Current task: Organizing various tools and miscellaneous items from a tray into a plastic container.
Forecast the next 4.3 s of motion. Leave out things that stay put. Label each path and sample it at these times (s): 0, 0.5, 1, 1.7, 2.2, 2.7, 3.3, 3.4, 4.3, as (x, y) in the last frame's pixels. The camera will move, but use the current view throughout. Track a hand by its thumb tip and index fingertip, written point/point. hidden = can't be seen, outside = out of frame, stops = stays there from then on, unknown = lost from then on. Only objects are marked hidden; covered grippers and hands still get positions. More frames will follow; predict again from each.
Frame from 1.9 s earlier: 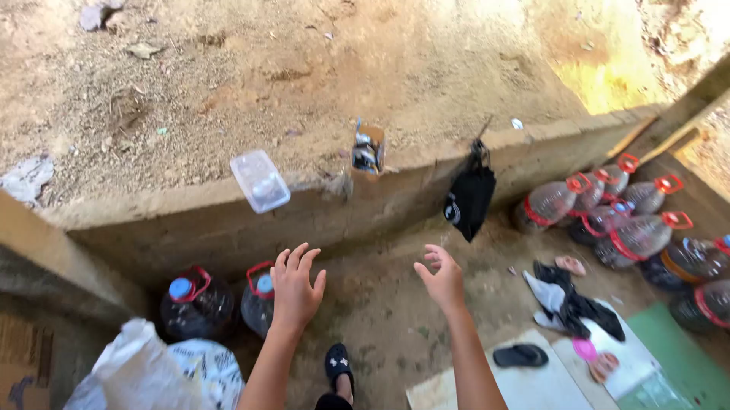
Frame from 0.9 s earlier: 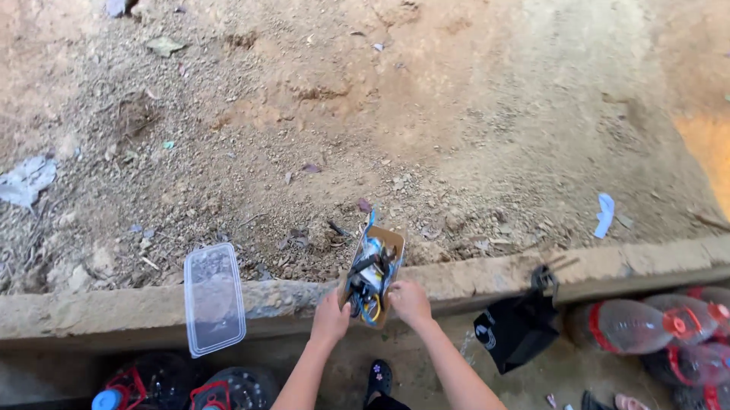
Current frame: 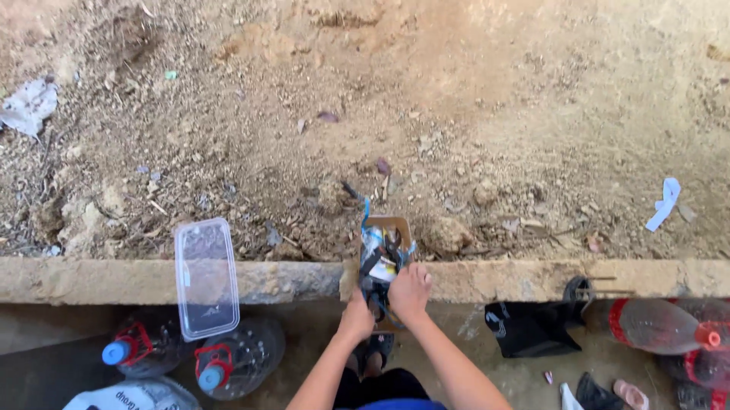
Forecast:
black pruning shears: (392, 249) (397, 268) (458, 262) (458, 270) stops
left hand: (368, 313)/(356, 287) (362, 307)/(350, 283) (357, 295)/(347, 287) (357, 291)/(345, 288) (356, 297)/(346, 280) (354, 292)/(340, 274) (362, 269)/(348, 247) (370, 254)/(354, 235) (300, 223)/(256, 208)
right hand: (400, 278)/(404, 276) (415, 296)/(419, 302) (465, 295)/(469, 294) (463, 298)/(471, 299) (420, 265)/(427, 258) (391, 241)/(391, 239) (395, 232)/(392, 230) (403, 225)/(400, 222) (398, 240)/(402, 230)

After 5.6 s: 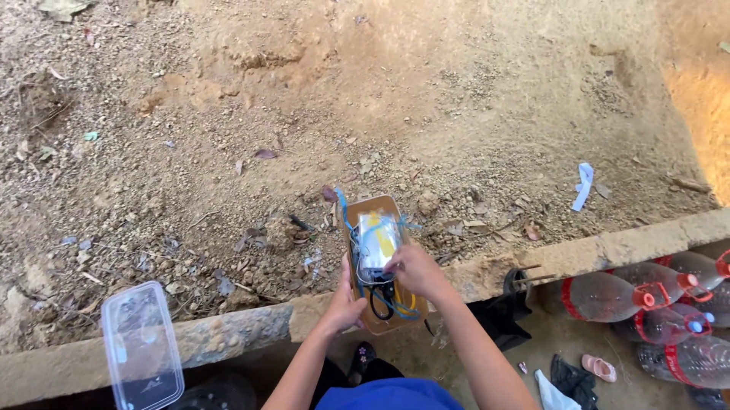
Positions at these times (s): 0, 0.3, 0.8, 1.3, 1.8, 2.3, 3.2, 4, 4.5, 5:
brown plastic tray: (386, 264) (415, 253) (401, 236) (411, 243) (441, 252) (425, 249) (444, 261) (446, 261) (442, 256) (439, 250)
white and pink packet: (378, 240) (405, 229) (399, 216) (414, 225) (446, 236) (431, 231) (453, 239) (465, 234) (477, 223) (521, 286)
thin pale piece of twine: hidden hidden hidden (507, 249) (491, 269) (487, 320) hidden (497, 278) stops
yellow paper strip: (382, 237) (406, 216) (402, 211) (418, 222) (448, 236) (432, 232) (453, 245) (462, 238) (452, 236) (442, 234)
blue plastic string: (348, 221) (378, 211) (374, 193) (392, 198) (425, 207) (406, 207) (431, 217) (440, 223) (431, 214) (425, 208)
yellow and black scissors: (392, 300) (419, 288) (399, 274) (407, 276) (434, 285) (420, 281) (436, 293) (430, 300) (436, 291) (431, 282)
left hand: (364, 302)/(342, 255) (393, 291)/(371, 241) (378, 270)/(363, 220) (382, 270)/(375, 223) (407, 276)/(406, 228) (395, 276)/(390, 230) (410, 285)/(411, 238) (418, 289)/(417, 242) (414, 281)/(410, 235) (407, 274)/(404, 229)
right hand: (394, 271)/(386, 269) (407, 233)/(412, 232) (407, 242)/(406, 235) (521, 260)/(513, 254) (503, 271)/(493, 265) (486, 325)/(481, 321) (473, 251)/(487, 239) (442, 259)/(457, 252) (481, 256)/(477, 250) (529, 310)/(532, 304)

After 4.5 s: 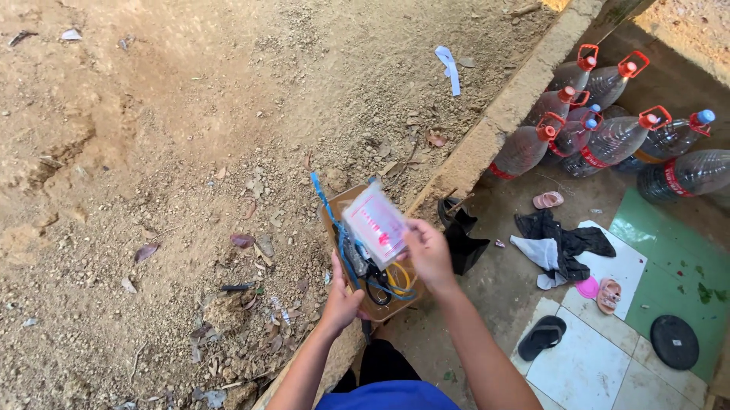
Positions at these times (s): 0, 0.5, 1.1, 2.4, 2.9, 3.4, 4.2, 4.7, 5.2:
brown plastic tray: (370, 255) (362, 254) (368, 257) (370, 262) (371, 262) (375, 262) (362, 261) (350, 250) (344, 252)
white and pink packet: (378, 224) (448, 225) (430, 229) stops
yellow paper strip: (365, 225) (354, 231) (361, 234) (398, 189) (352, 168) stops
blue plastic string: (333, 219) (324, 218) (332, 219) (330, 229) (332, 228) (350, 220) (398, 192) (402, 166) (402, 166)
blue plastic string: hidden hidden hidden (369, 238) (369, 237) (368, 237) (366, 236) (355, 227) (366, 188)
white marker with black cap: hidden hidden hidden hidden hidden hidden (348, 250) (338, 241) (332, 244)
black-handled knife: hidden hidden hidden hidden hidden hidden (365, 259) (356, 252) (351, 256)
black cylindrical flashlight: hidden hidden hidden (357, 273) (357, 273) (349, 267) (336, 258) (324, 249) (320, 252)
yellow and black scissors: (386, 282) (377, 280) (381, 285) (383, 290) (383, 292) (386, 296) (376, 286) (366, 276) (362, 278)
left hand: (361, 291)/(328, 249) (351, 293)/(319, 250) (355, 294)/(326, 247) (358, 304)/(325, 261) (360, 303)/(327, 257) (361, 305)/(331, 258) (353, 302)/(318, 261) (344, 292)/(306, 252) (339, 294)/(301, 252)
right hand: (402, 233)/(395, 228) (466, 230)/(465, 222) (451, 237)/(466, 229) (414, 204)/(414, 194) (386, 226)/(390, 217) (363, 251)/(369, 227) (427, 180)/(427, 177) (359, 224)/(362, 202) (377, 199)/(378, 198)

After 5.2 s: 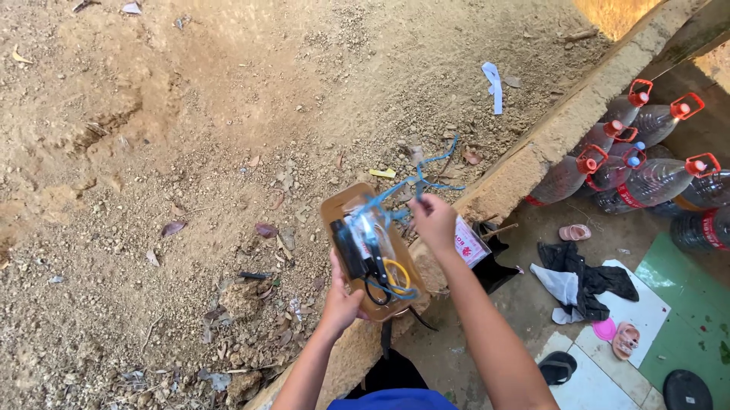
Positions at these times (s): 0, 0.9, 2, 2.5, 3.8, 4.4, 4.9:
brown plastic tray: (371, 252) (157, 328) (513, 320) (465, 294) (396, 235) stops
blue plastic string: (397, 191) (411, 199) stops
white marker with black cap: (359, 243) (150, 322) (520, 302) (463, 275) (461, 215) (428, 252) (428, 253)
black-handled knife: (376, 256) (180, 317) (522, 320) (470, 290) (402, 231) stops
black cylindrical flashlight: (347, 248) (142, 342) (501, 294) (448, 271) (374, 222) stops
yellow and black scissors: (386, 280) (212, 333) (494, 354) (452, 330) (400, 266) stops
left hand: (361, 293)/(328, 246) (184, 372)/(116, 359) (478, 319)/(500, 272) (441, 290)/(438, 257) (376, 241)/(363, 217) stops
right hand: (409, 204)/(410, 203) (242, 325)/(240, 275) (528, 355)/(550, 332) (482, 318)/(505, 298) (456, 240)/(459, 237) (430, 270)/(438, 266) (432, 269)/(441, 264)

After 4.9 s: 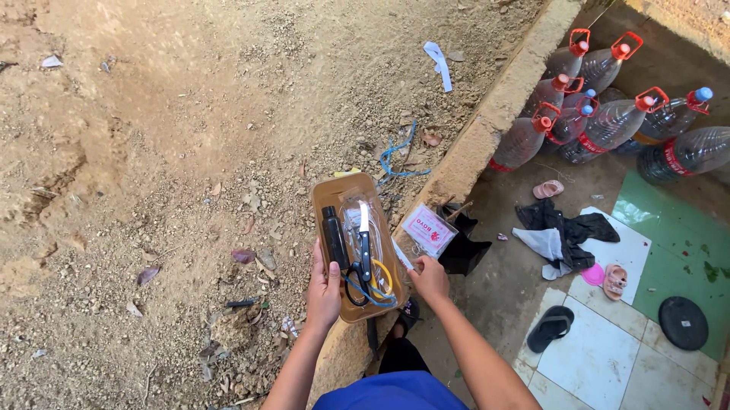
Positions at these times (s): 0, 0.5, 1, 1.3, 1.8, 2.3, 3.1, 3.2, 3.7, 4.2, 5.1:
brown plastic tray: (357, 247) (367, 248) (378, 248) (384, 247) (385, 251) (376, 252) (348, 246) (351, 246) (356, 245) (365, 247) (368, 244)
black-handled knife: (365, 241) (374, 244) (382, 242) (388, 234) (378, 242) (379, 237) (434, 235) (429, 239) (421, 233) (419, 235) (421, 243)
black cylindrical flashlight: (334, 238) (345, 239) (354, 238) (360, 237) (360, 237) (365, 236) (418, 240) (415, 244) (406, 243) (410, 249) (410, 249)
yellow and black scissors: (367, 280) (376, 283) (385, 280) (381, 288) (383, 294) (383, 288) (360, 271) (362, 272) (366, 271) (373, 273) (375, 271)
clear plastic wrapper: hidden hidden hidden hidden hidden hidden (344, 212) (346, 212) (352, 208) (359, 210) (361, 205)
left hand: (335, 262)/(317, 238) (345, 262)/(330, 237) (359, 262)/(342, 235) (365, 265)/(345, 240) (364, 267)/(346, 243) (357, 266)/(339, 242) (332, 258)/(313, 237) (333, 258)/(316, 238) (338, 258)/(320, 238) (345, 260)/(328, 238) (352, 261)/(330, 239)
right hand: (408, 270)/(417, 263) (409, 271)/(418, 266) (413, 230)/(418, 225) (385, 254)/(395, 235) (361, 255)/(370, 252) (367, 256)/(371, 250) (421, 259)/(429, 252) (419, 264)/(429, 257) (412, 255)/(424, 255) (423, 249)/(430, 239) (393, 249)/(394, 245)

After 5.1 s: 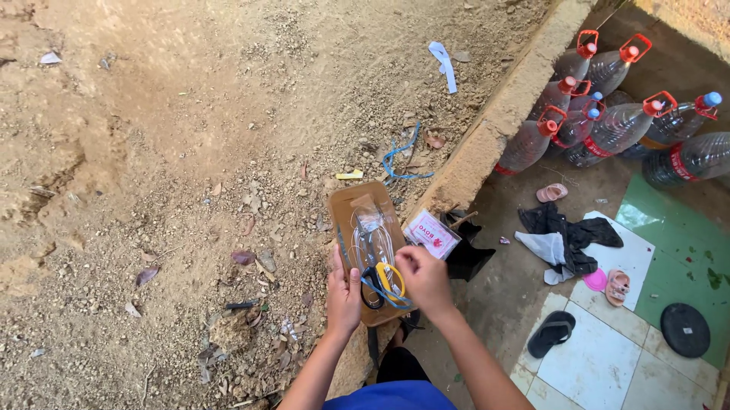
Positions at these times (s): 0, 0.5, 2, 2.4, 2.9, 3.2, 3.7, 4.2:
brown plastic tray: (372, 253) (374, 255) (365, 255) (378, 259) (383, 256) (386, 253) (397, 260) (402, 267)
yellow and black scissors: (380, 282) (377, 280) (441, 246) (434, 238) (431, 240) (439, 247) (439, 247) hidden
clear plastic wrapper: (365, 213) (363, 216) (357, 215) (373, 217) (378, 213) (379, 211) (400, 218) (403, 237)
left hand: (356, 270)/(334, 246) (360, 276)/(337, 252) (346, 270)/(326, 249) (360, 273)/(338, 250) (363, 270)/(344, 246) (366, 267)/(346, 243) (385, 278)/(364, 248) (384, 282)/(364, 253)
right hand: (398, 258)/(399, 254) (373, 287)/(389, 267) (436, 252)/(443, 234) (429, 249)/(437, 230) (428, 247)/(435, 233) (443, 234)/(451, 222) (400, 250)/(404, 220) (416, 238)/(414, 232)

